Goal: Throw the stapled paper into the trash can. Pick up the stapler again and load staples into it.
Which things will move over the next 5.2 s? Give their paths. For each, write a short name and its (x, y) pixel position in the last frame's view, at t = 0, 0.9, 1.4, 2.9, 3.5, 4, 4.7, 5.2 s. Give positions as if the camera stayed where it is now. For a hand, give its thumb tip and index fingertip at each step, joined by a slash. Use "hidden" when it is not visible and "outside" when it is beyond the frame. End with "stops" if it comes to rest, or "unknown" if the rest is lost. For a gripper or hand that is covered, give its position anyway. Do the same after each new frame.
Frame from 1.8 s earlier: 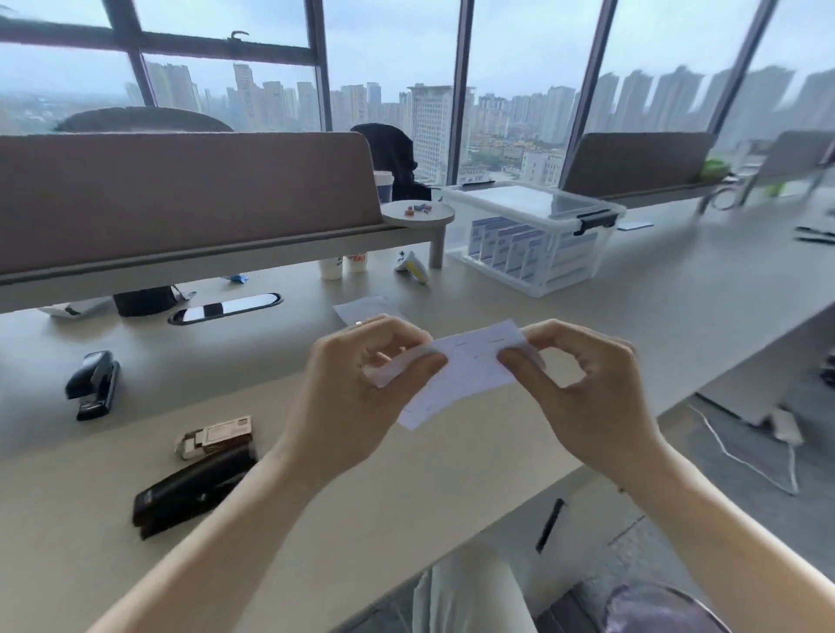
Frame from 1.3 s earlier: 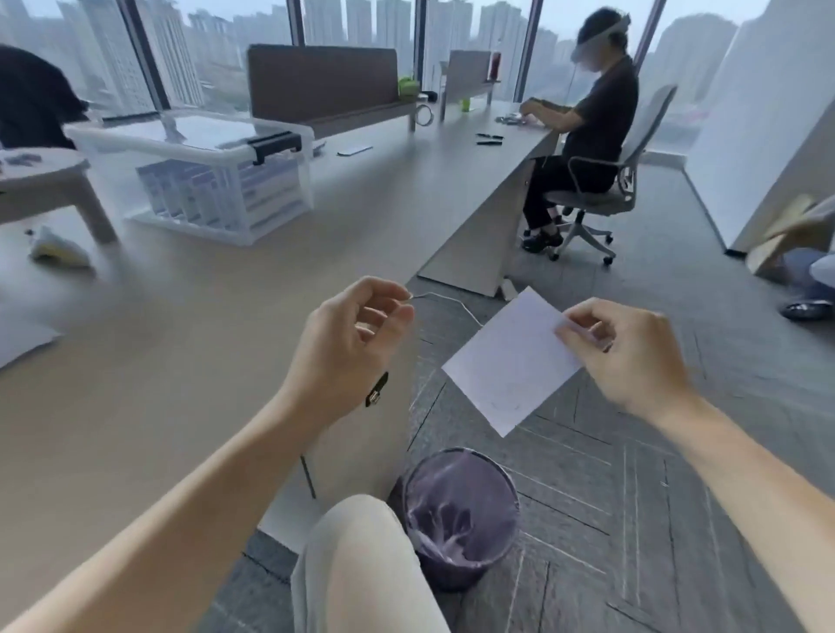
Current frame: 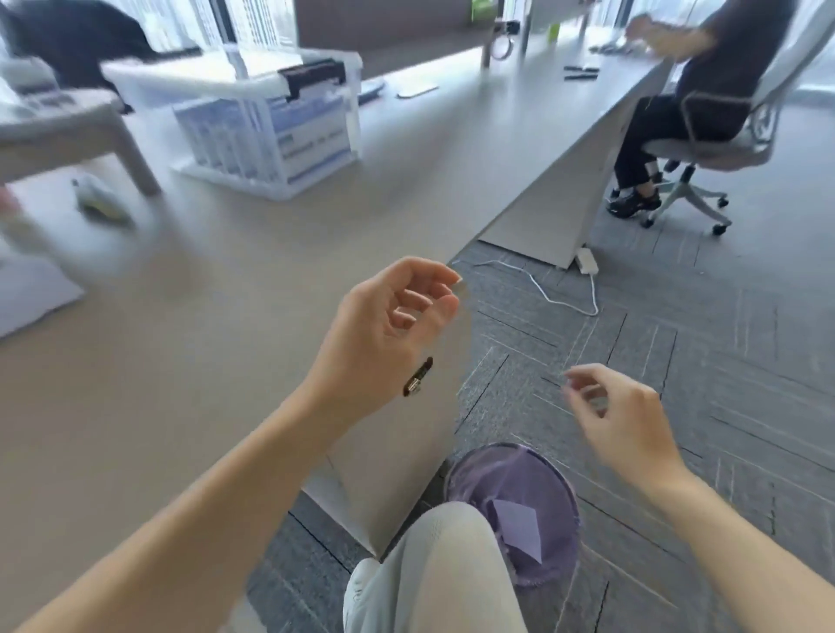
left hand: (454, 303)/(458, 287) outside outside outside outside outside outside unknown
right hand: (568, 395)/(566, 383) outside outside outside outside outside outside outside

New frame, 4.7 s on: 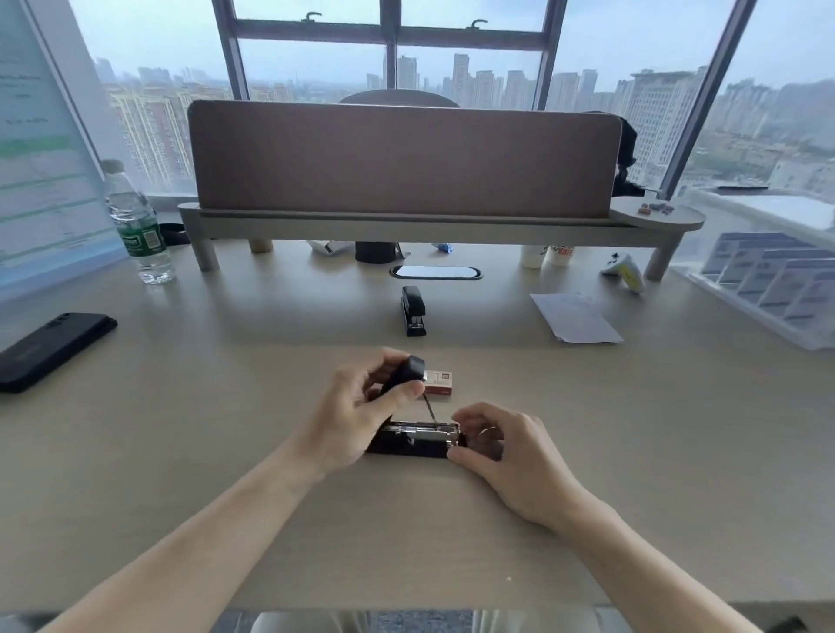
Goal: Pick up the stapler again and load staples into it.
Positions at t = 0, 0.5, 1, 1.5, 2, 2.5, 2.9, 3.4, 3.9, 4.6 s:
black stapler: (412, 432) (383, 436) (374, 439) (384, 423) (382, 425) (389, 425) (396, 422) stops
left hand: (420, 393)/(424, 380) (310, 403)/(305, 393) (289, 436)/(293, 419) (306, 436)/(304, 409) (331, 355)/(328, 350) (390, 362)/(400, 368) (390, 370)/(395, 373) (395, 374)/(395, 374) (398, 380)/(391, 383) (393, 351)/(393, 358)
right hand: (451, 456)/(454, 428) (451, 454)/(453, 427) (450, 452)/(451, 427) (465, 439)/(463, 429) (460, 438)/(453, 420) (457, 440)/(456, 418) (465, 368)/(442, 375) (449, 374)/(426, 383) stops

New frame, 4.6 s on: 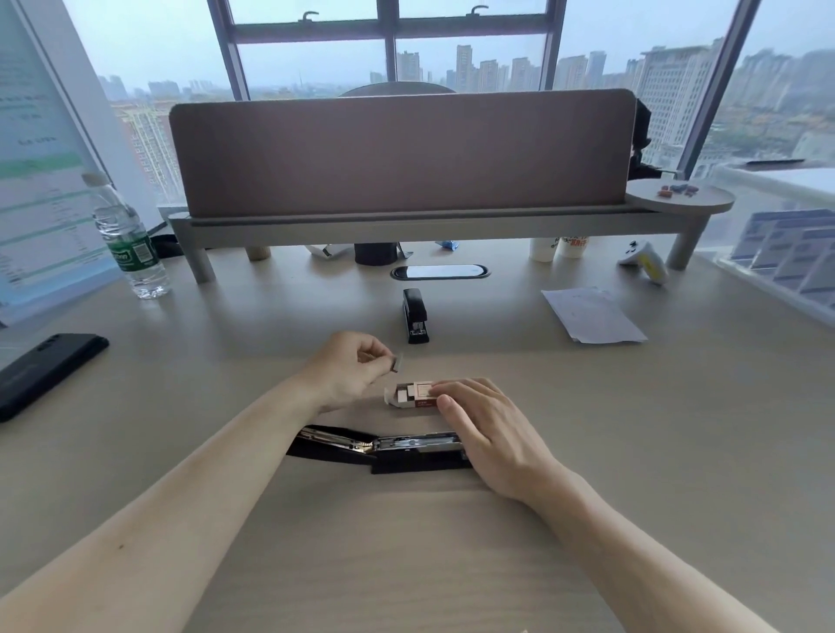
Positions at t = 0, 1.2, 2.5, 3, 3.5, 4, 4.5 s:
black stapler: (386, 450) (386, 450) (415, 456) (423, 451) (424, 450) (398, 449) (407, 447)
small strip of staples: (394, 363) (446, 390) (446, 434) hidden hidden hidden hidden
left hand: (390, 363)/(391, 372) (446, 394)/(446, 385) (436, 438)/(450, 433) (442, 450)/(447, 425) (450, 451)/(455, 437) (347, 477)/(347, 444) (382, 427)/(379, 381)
right hand: (445, 395)/(427, 396) (448, 383)/(448, 396) (457, 448)/(460, 433) stops

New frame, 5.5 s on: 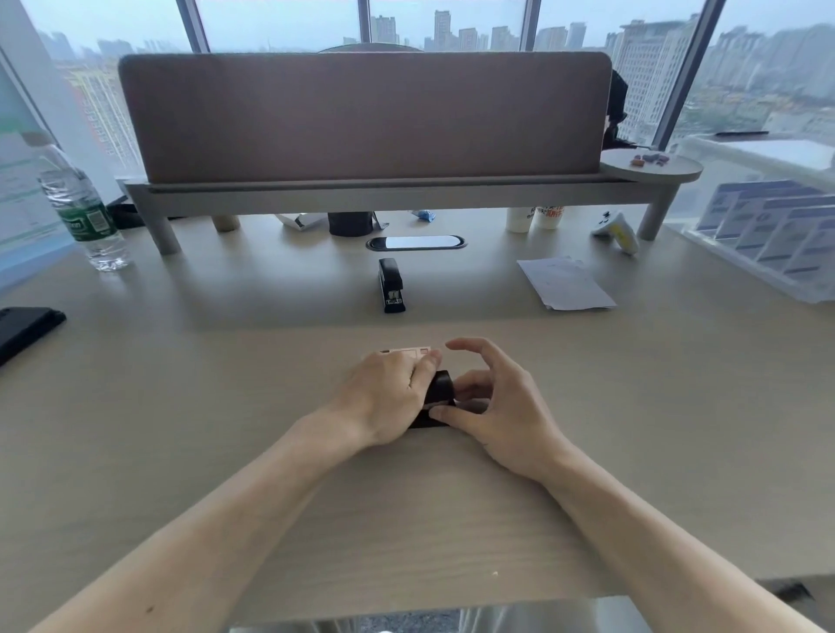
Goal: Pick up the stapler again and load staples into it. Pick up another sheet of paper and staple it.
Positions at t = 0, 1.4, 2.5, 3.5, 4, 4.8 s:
black stapler: (431, 399) (430, 396) (391, 414) (414, 395) stops
white sheet of paper: (565, 285) (555, 282) (491, 336) (507, 418) (491, 417) (492, 419)
left hand: (438, 349)/(428, 401) (428, 351)/(418, 379) (415, 299)/(438, 285) (418, 398)/(431, 370) (431, 348)/(434, 346) (452, 333)/(442, 321)
right hand: (433, 413)/(447, 349) (583, 284)/(575, 292) (534, 294)/(458, 368) (510, 413)/(507, 401) (496, 406)/(490, 394) (494, 410)/(488, 406)

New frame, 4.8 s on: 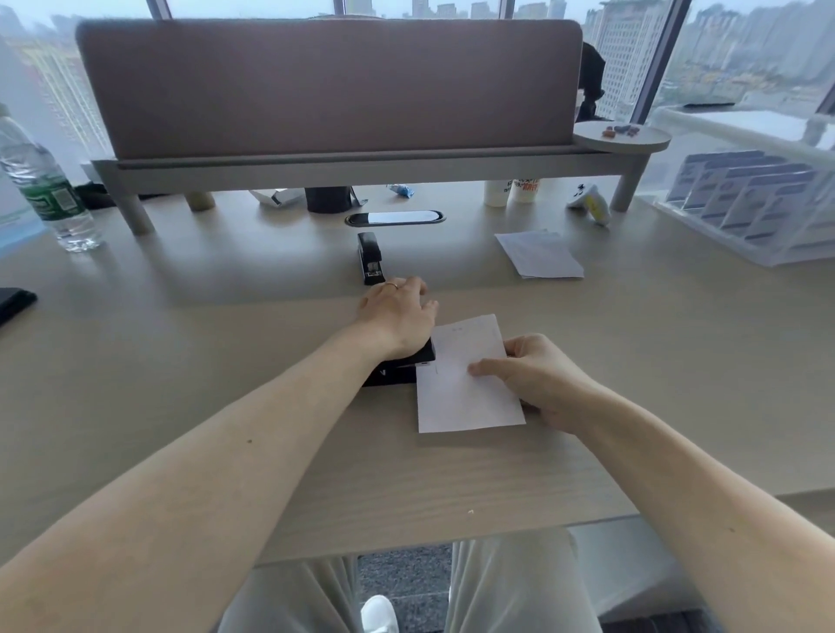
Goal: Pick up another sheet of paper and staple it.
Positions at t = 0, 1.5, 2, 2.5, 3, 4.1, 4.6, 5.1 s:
white sheet of paper: (467, 375) (469, 374) (469, 374) (469, 373) (469, 372) (498, 365) (499, 318) (470, 317)
left hand: (430, 299)/(420, 290) (429, 306)/(424, 299) (424, 306)/(426, 309) (423, 305)/(425, 300) (427, 308)/(428, 302) (443, 347)/(439, 317) (440, 308)/(435, 254) (424, 287)/(421, 291)
right hand: (471, 368)/(465, 366) (473, 366)/(465, 369) (473, 365)/(466, 367) (473, 365)/(466, 366) (473, 366)/(465, 368) (503, 359)/(495, 359) (509, 313)/(493, 316) (500, 238)/(490, 246)

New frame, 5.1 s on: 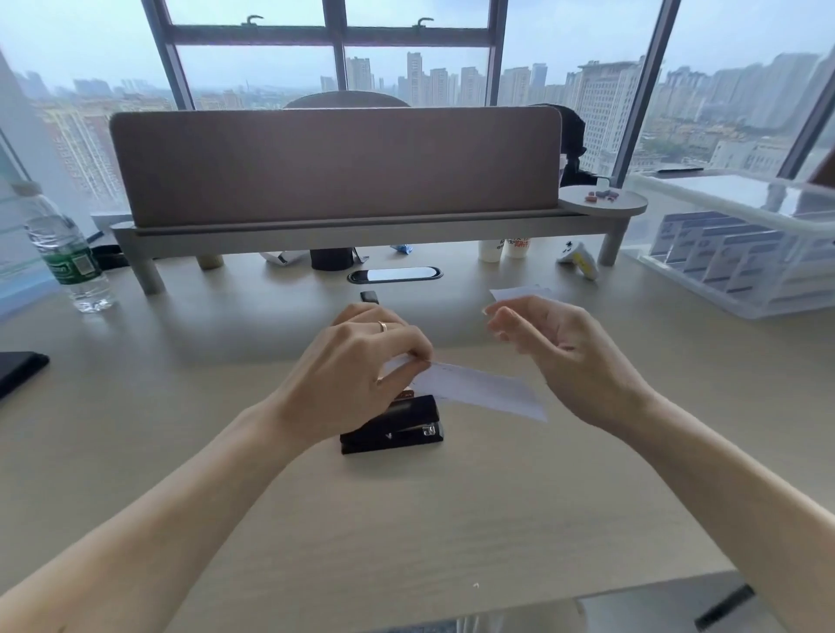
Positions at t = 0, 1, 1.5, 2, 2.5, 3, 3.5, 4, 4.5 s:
white sheet of paper: (470, 386) (441, 412) (448, 366) (439, 403) (443, 367) (445, 357) stops
left hand: (425, 358)/(423, 362) (426, 364)/(427, 374) (429, 363)/(428, 366) (430, 359)/(433, 358) (459, 362)/(445, 338) (421, 340)/(427, 341) (432, 345)/(427, 348) (416, 332)/(417, 336) (402, 322)/(422, 332)
right hand: (494, 316)/(485, 319) (450, 377)/(449, 386) (455, 361)/(457, 364) (451, 369)/(452, 380) (457, 354)/(436, 343) (471, 368)/(504, 335) (469, 347)/(469, 353) (473, 344)/(479, 329) (502, 340)/(494, 353)

